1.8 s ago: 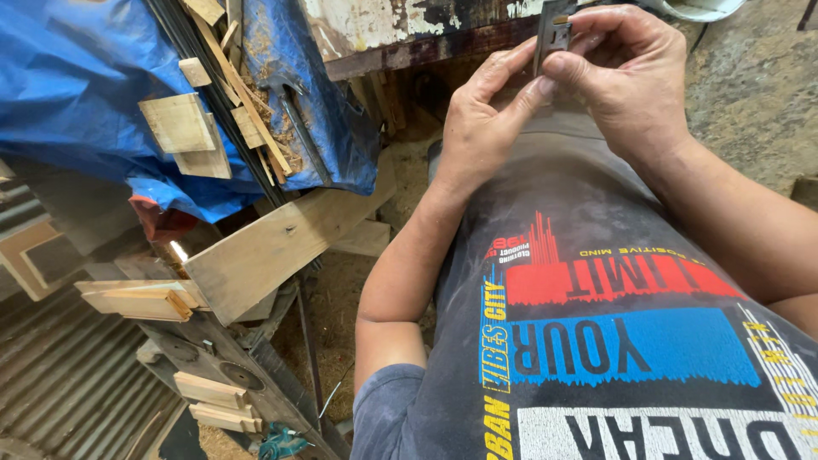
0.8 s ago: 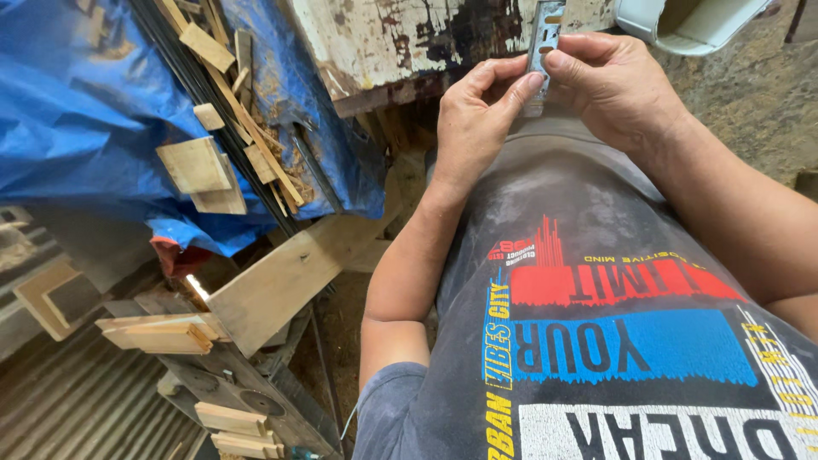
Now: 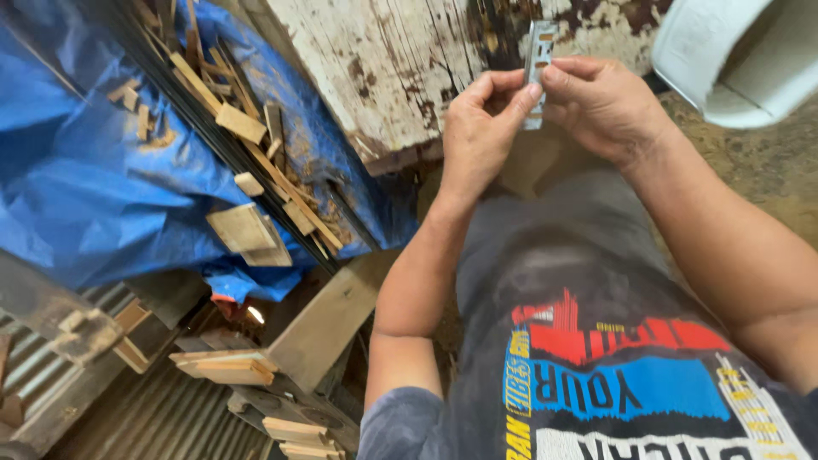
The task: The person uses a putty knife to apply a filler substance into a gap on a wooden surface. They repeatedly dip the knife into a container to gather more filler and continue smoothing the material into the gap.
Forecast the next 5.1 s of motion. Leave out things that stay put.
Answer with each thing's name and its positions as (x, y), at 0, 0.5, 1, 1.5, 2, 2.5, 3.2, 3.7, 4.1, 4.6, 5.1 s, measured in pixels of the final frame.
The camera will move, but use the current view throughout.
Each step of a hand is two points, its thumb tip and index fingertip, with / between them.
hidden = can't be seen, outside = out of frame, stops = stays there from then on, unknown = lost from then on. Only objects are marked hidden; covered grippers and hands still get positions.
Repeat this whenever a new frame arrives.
slotted metal blade: (538, 73) outside outside outside outside outside outside outside outside outside outside
left hand: (536, 84)/(531, 69) outside outside outside outside outside outside outside outside outside outside
right hand: (552, 70)/(535, 68) outside outside outside outside outside outside outside outside outside outside

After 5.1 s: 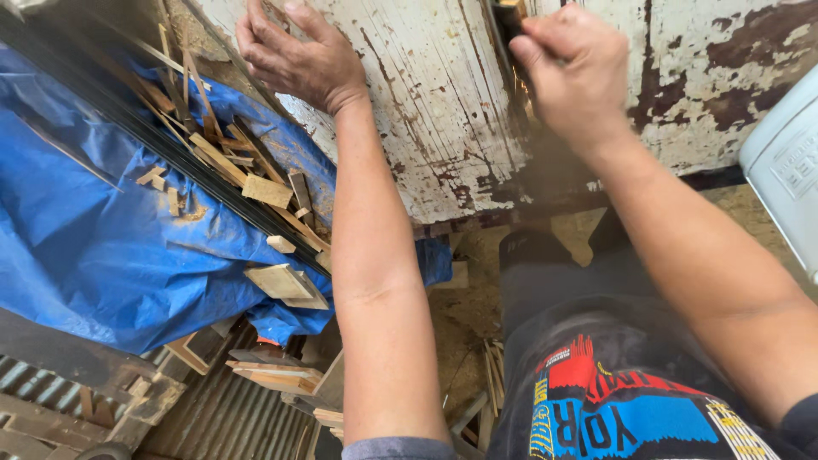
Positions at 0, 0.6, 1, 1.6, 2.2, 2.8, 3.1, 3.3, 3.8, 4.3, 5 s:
slotted metal blade: (509, 23) (524, 19) (522, 3) (534, 2) outside outside outside outside outside outside outside
right hand: (523, 39)/(524, 25) (530, 35)/(532, 16) (533, 33)/(533, 16) (541, 29)/(548, 11) (546, 15)/outside (545, 10)/outside (546, 7)/outside (546, 5)/outside (543, 3)/outside (543, 2)/outside outside

